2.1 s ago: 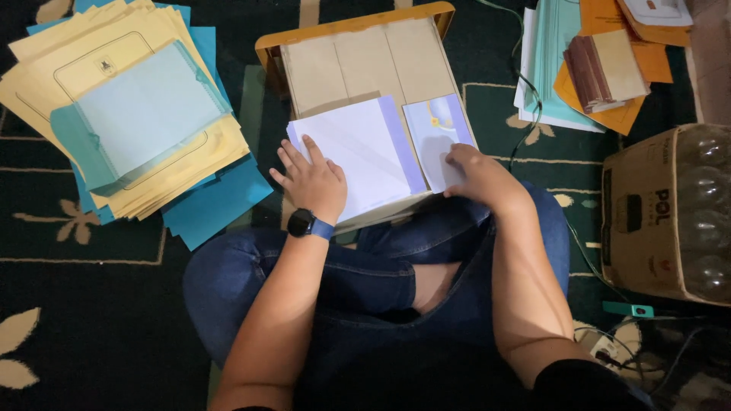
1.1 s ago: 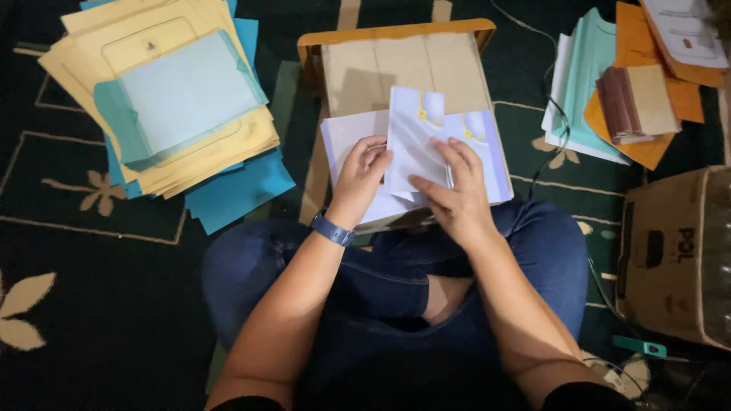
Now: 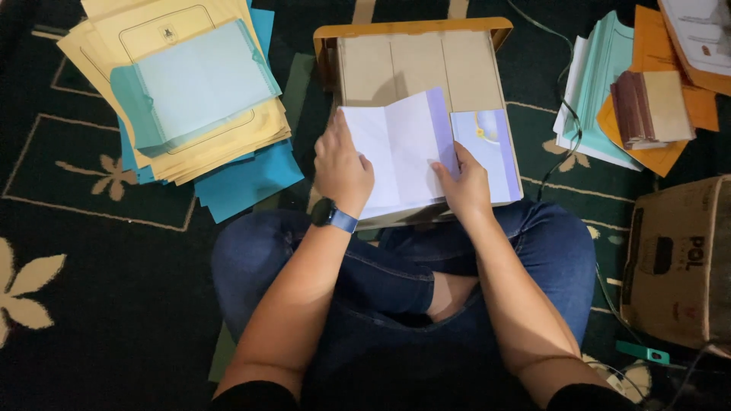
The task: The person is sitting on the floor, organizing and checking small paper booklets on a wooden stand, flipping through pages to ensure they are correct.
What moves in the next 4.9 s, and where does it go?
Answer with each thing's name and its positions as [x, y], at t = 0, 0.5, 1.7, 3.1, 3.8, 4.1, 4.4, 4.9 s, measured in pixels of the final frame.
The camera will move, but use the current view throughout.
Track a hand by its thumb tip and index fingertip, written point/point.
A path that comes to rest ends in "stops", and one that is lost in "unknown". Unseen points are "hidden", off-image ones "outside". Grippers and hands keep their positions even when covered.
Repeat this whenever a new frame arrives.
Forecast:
lavender card with yellow flower: [488, 156] [488, 156] [488, 156] [498, 131] [400, 141] [417, 143] [409, 143] [397, 152]
left hand: [360, 156]/[341, 110] [371, 163]/[371, 129] [376, 159]/[366, 129] [380, 158]/[366, 132] [390, 142]/[371, 112] [404, 149]/[394, 122] [372, 148]/[362, 143] [357, 157]/[343, 144]
right hand: [435, 165]/[451, 145] [420, 183]/[417, 154] [388, 173]/[389, 136] [501, 165]/[511, 167] [424, 176]/[422, 151] [422, 181]/[415, 167] [460, 159]/[471, 145] [441, 165]/[450, 148]

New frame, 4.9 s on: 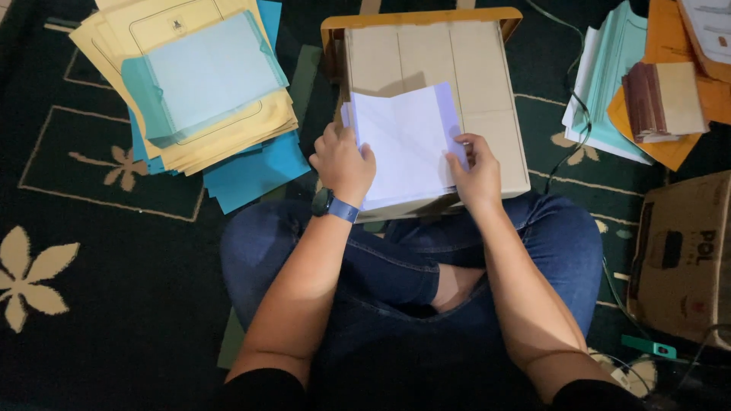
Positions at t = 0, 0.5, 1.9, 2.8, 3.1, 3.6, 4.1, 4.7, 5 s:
stack of unfolded lavender cards: [400, 155] [400, 155] [409, 153] [468, 126] [448, 133] [445, 128] [451, 127] [261, 47] [187, 28]
left hand: [365, 149]/[352, 135] [372, 155]/[364, 120] [367, 134]/[341, 117] [399, 139]/[376, 100] [391, 138]/[373, 105] [399, 142]/[389, 125] [401, 143]/[395, 131] [295, 117]/[296, 101] [184, 86]/[180, 82]
right hand: [449, 156]/[459, 139] [406, 182]/[400, 148] [437, 146]/[473, 118] [489, 143]/[531, 98] [488, 147]/[498, 114] [461, 150]/[465, 133] [480, 142]/[486, 127] [351, 107]/[360, 79] [273, 34]/[274, 28]

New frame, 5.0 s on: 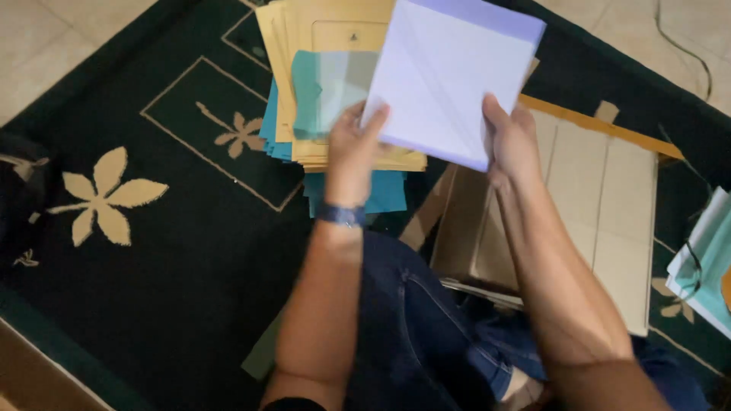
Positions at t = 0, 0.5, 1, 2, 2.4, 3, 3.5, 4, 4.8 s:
stack of unfolded lavender cards: [452, 78] [364, 88] [360, 91] stops
left hand: [387, 112]/[374, 103] [333, 111]/[320, 119] [330, 111]/[314, 111] [727, 322]/outside [726, 354]/outside [693, 293]/outside [698, 290]/outside [712, 292]/[728, 273] [678, 277]/[666, 241]
right hand: [489, 99]/[482, 91] [392, 87]/[403, 87] [387, 94]/[411, 85] outside outside outside outside outside [673, 289]/[709, 249]

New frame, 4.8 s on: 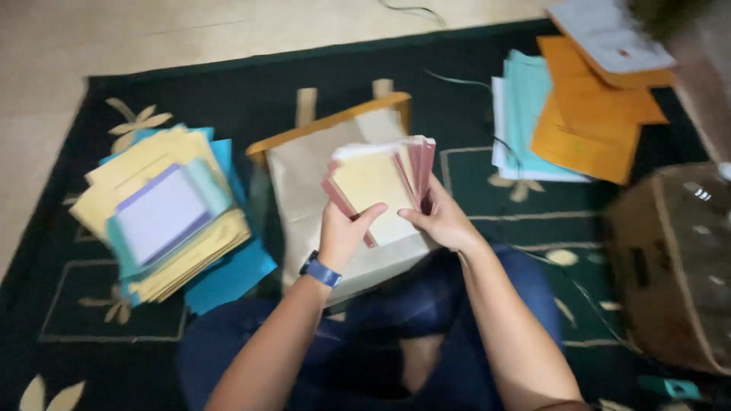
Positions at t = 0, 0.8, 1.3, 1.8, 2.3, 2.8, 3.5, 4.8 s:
stack of cream and maroon cards: [378, 190] [338, 219] [343, 216] [337, 217] [352, 209] [368, 206] [301, 236] [299, 237]
cream card with maroon edge: hidden hidden hidden hidden hidden hidden [309, 234] [360, 197]
left hand: [382, 208]/[368, 186] [358, 236]/[336, 213] [352, 238]/[304, 202] [337, 234]/[299, 201] [345, 215]/[331, 201] [348, 215]/[335, 203] [305, 237]/[284, 231] [320, 216]/[302, 200]
right hand: [399, 214]/[407, 167] [359, 244]/[361, 200] [370, 242]/[366, 226] [363, 244]/[363, 229] [373, 220]/[380, 201] [382, 212]/[390, 204] [324, 238]/[336, 213] [407, 206]/[409, 195]

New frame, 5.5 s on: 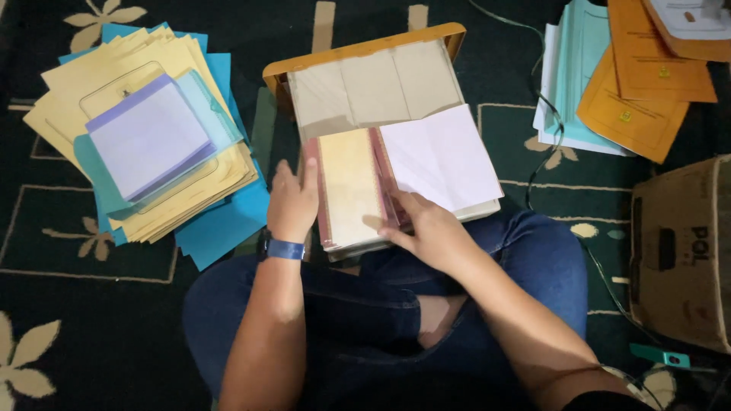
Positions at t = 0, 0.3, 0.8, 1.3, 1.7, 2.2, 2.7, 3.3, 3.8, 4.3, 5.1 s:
left hand: [314, 159]/[286, 157] [321, 158]/[311, 150] [322, 157]/[304, 149] [327, 164]/[302, 152] [332, 171]/[307, 161] [329, 176]/[308, 176] [344, 170]/[315, 141] [342, 178]/[310, 146] [309, 181]/[304, 176] [305, 179]/[304, 179] [347, 256]/[332, 213]
right hand: [381, 231]/[392, 192] [385, 224]/[386, 188] [405, 176]/[406, 148] [418, 173]/[414, 143] [374, 189]/[377, 165] [357, 197]/[366, 173] [417, 172]/[416, 140] [408, 150]/[415, 127] [362, 205]/[372, 182] [356, 212]/[365, 194] [450, 192]/[442, 195]

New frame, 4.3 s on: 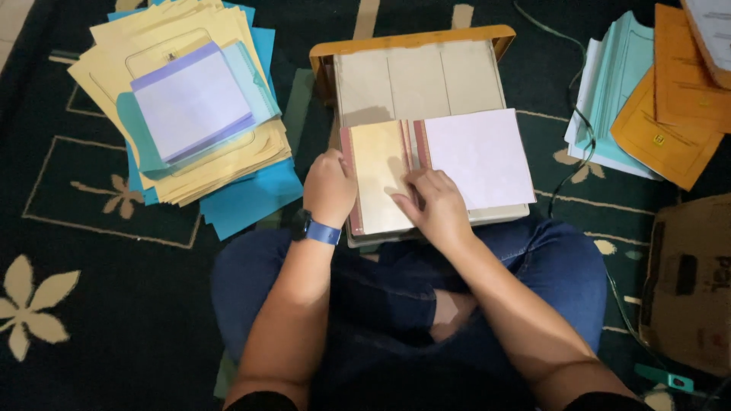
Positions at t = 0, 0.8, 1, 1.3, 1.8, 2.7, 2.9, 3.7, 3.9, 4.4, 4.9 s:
cream card with maroon edge: [378, 176] [383, 180] [383, 180] [377, 177] [403, 175] [485, 158] [485, 160] [477, 160] stops
left hand: [346, 161]/[344, 161] [380, 240]/[371, 196] [364, 205]/[339, 198] [356, 204]/[344, 203] [375, 196]/[373, 196] [477, 212]/[478, 188] [482, 211]/[477, 184] [471, 207]/[464, 178] [469, 206]/[462, 178] [404, 187]/[398, 171] [351, 188]/[343, 185]
right hand: [396, 198]/[407, 181] [488, 190]/[480, 192] [482, 197]/[476, 198] [443, 222]/[440, 214] [442, 227]/[438, 207] [529, 172]/[534, 160] [529, 174]/[537, 161] [471, 161]/[465, 130] [466, 154]/[466, 121] [467, 183]/[466, 159] [397, 218]/[396, 199]

